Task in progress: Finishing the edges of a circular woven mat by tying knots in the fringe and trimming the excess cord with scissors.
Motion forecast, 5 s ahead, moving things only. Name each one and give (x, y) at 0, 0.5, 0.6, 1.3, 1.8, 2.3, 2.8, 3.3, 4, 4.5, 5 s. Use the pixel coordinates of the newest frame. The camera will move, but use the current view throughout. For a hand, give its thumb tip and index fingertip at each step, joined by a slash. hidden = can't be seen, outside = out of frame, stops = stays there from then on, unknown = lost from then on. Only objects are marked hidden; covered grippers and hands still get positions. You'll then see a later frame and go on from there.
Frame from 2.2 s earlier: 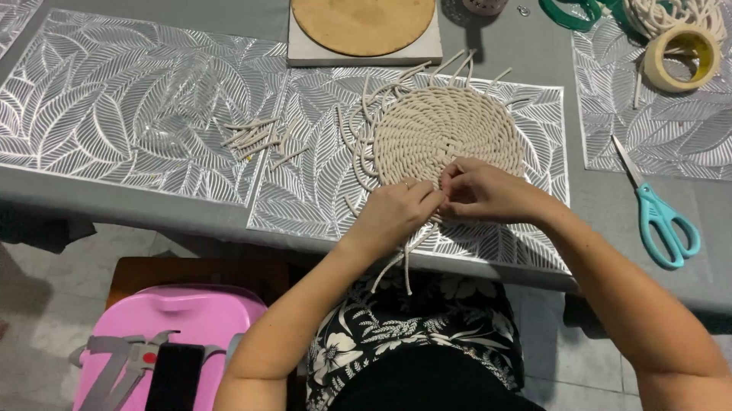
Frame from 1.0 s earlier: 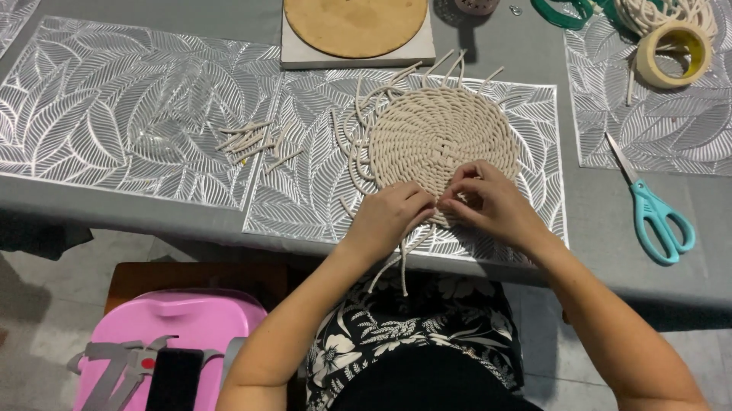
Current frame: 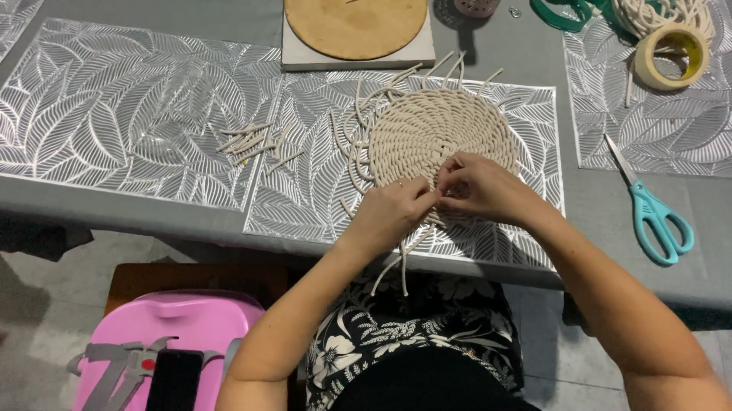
left hand: (428, 203)/(426, 201) (429, 211)/(424, 204) (431, 208)/(424, 200) (423, 208)/(420, 202) (425, 198)/(425, 197) (420, 207)/(415, 205) (425, 200)/(424, 194) (424, 205)/(422, 201) (412, 212)/(425, 201) (419, 214)/(429, 195) (444, 259)/(431, 189)
right hand: (438, 206)/(443, 203) (437, 213)/(446, 205) (439, 211)/(445, 203) (429, 212)/(438, 202) (439, 203)/(444, 199) (435, 210)/(437, 201) (437, 201)/(444, 198) (434, 206)/(438, 200) (437, 205)/(444, 197) (443, 201)/(444, 196) (416, 232)/(429, 171)

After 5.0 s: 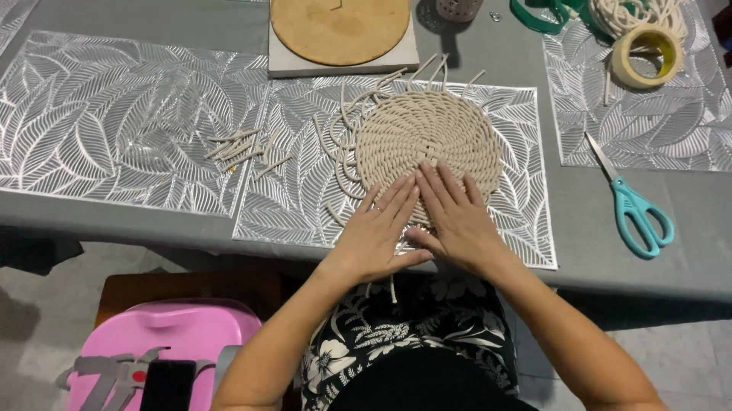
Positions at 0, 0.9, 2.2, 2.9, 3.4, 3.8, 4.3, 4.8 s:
teal-handled scissors: (628, 199) (628, 199) (543, 320) (498, 305) (543, 267) (635, 200) stops
left hand: (433, 261)/(418, 192) (442, 205)/(429, 155) (445, 279)/(459, 291) (456, 287)/(463, 308) (363, 240)/(365, 236) (409, 218)/(417, 181) (426, 224)/(437, 194) (430, 234)/(424, 224)
right hand: (405, 235)/(416, 174) (574, 177)/(581, 151) (534, 336)/(549, 347) (490, 329)/(510, 326) (522, 277)/(524, 271) (651, 212)/(651, 180) (464, 248)/(447, 225) (447, 246)/(444, 240)

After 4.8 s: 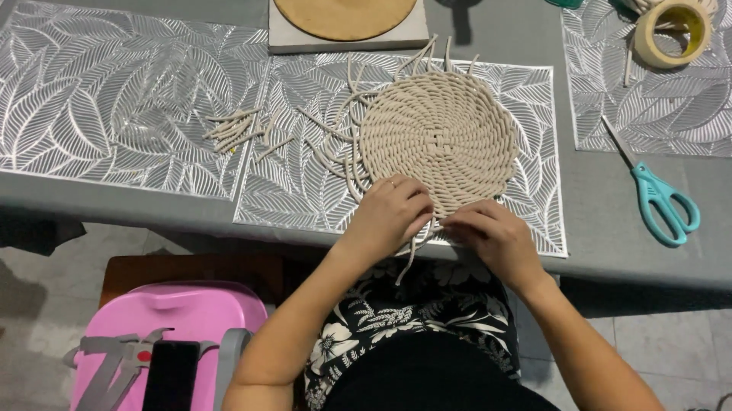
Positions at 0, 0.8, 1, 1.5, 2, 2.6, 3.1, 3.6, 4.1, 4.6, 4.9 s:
left hand: (433, 216)/(427, 207) (428, 214)/(427, 198) (429, 214)/(429, 201) (428, 217)/(426, 206) (440, 201)/(437, 199) (426, 214)/(421, 204) (429, 203)/(424, 199) (427, 200)/(428, 203) (437, 209)/(433, 192) (437, 205)/(438, 196) (424, 213)/(423, 203)
right hand: (450, 229)/(447, 223) (441, 213)/(442, 206) (447, 220)/(443, 208) (446, 222)/(453, 213) (452, 216)/(448, 206) (443, 218)/(442, 205) (443, 214)/(446, 208) (446, 211)/(443, 203) (445, 213)/(447, 204) (445, 208)/(444, 199) (438, 211)/(435, 201)

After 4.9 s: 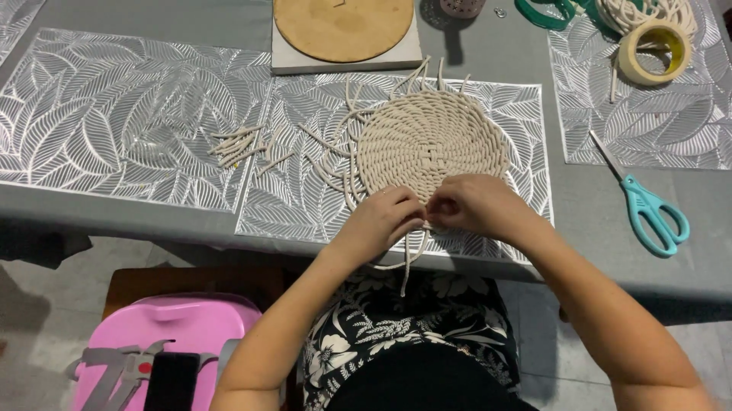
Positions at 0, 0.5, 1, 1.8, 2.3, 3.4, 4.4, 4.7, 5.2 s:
left hand: (424, 222)/(422, 213) (424, 214)/(421, 206) (424, 210)/(425, 211) (424, 217)/(422, 210) (427, 210)/(423, 200) (428, 213)/(424, 205) (418, 204)/(424, 201) (419, 203)/(423, 199) (427, 209)/(423, 200)
right hand: (437, 221)/(435, 211) (436, 221)/(439, 216) (438, 218)/(437, 209) (446, 218)/(436, 208) (438, 216)/(441, 210) (434, 209)/(436, 203) stops

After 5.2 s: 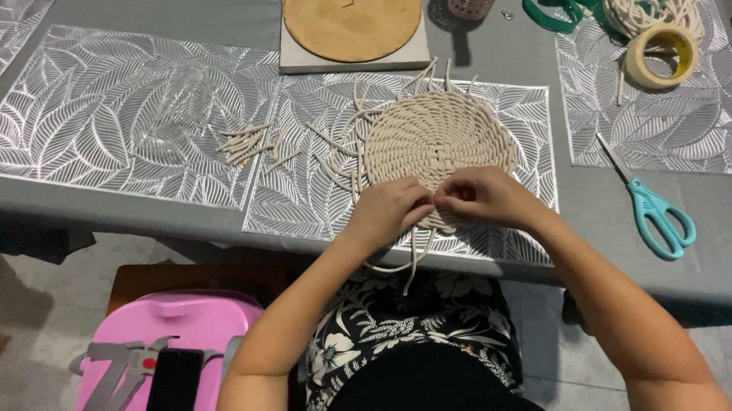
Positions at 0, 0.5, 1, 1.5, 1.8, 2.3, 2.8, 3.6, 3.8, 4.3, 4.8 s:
teal-handled scissors: (645, 200) (645, 200) (645, 200) (645, 200) (645, 200) (645, 200) (647, 203) (547, 311) (503, 297) (470, 280) (556, 225)
left hand: (432, 210)/(428, 201) (427, 210)/(421, 207) (426, 202)/(429, 195) (442, 257)/(439, 196) (450, 277)/(447, 203) (430, 210)/(419, 169) (424, 259)/(399, 238) (427, 269)/(438, 263) (430, 270)/(441, 273) (434, 266)/(443, 271) (330, 189)/(326, 185)
right hand: (442, 207)/(440, 203) (439, 210)/(437, 201) (443, 208)/(444, 200) (450, 238)/(443, 193) (440, 233)/(444, 180) (496, 194)/(497, 152) (666, 241)/(665, 201) (536, 326)/(540, 331) (493, 313)/(511, 319) (458, 293)/(469, 305) (534, 236)/(533, 217)

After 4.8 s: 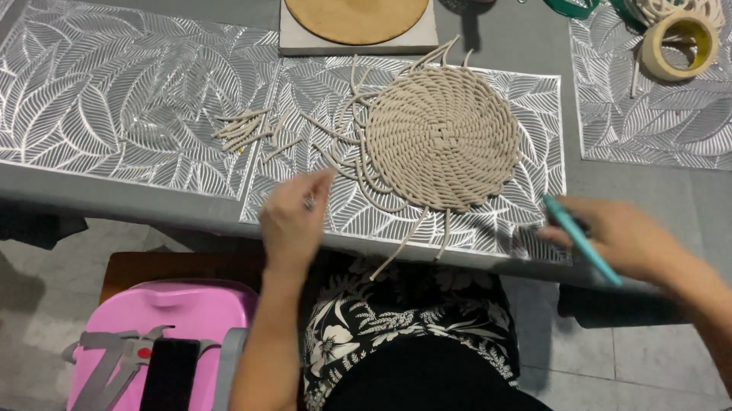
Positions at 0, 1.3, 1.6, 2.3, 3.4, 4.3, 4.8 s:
teal-handled scissors: (566, 224) (658, 206) stops
left hand: (332, 180)/(328, 175) (431, 206)/(419, 198) (432, 217)/(422, 201) (430, 207)/(426, 193) (435, 201)/(431, 193) (423, 204)/(422, 195) (425, 199)/(426, 191)
right hand: (541, 234)/(540, 214) (436, 209)/(441, 203) (432, 209)/(442, 203) (436, 211)/(431, 201) (442, 207)/(441, 198) (444, 211)/(439, 197) (439, 209)/(443, 204)

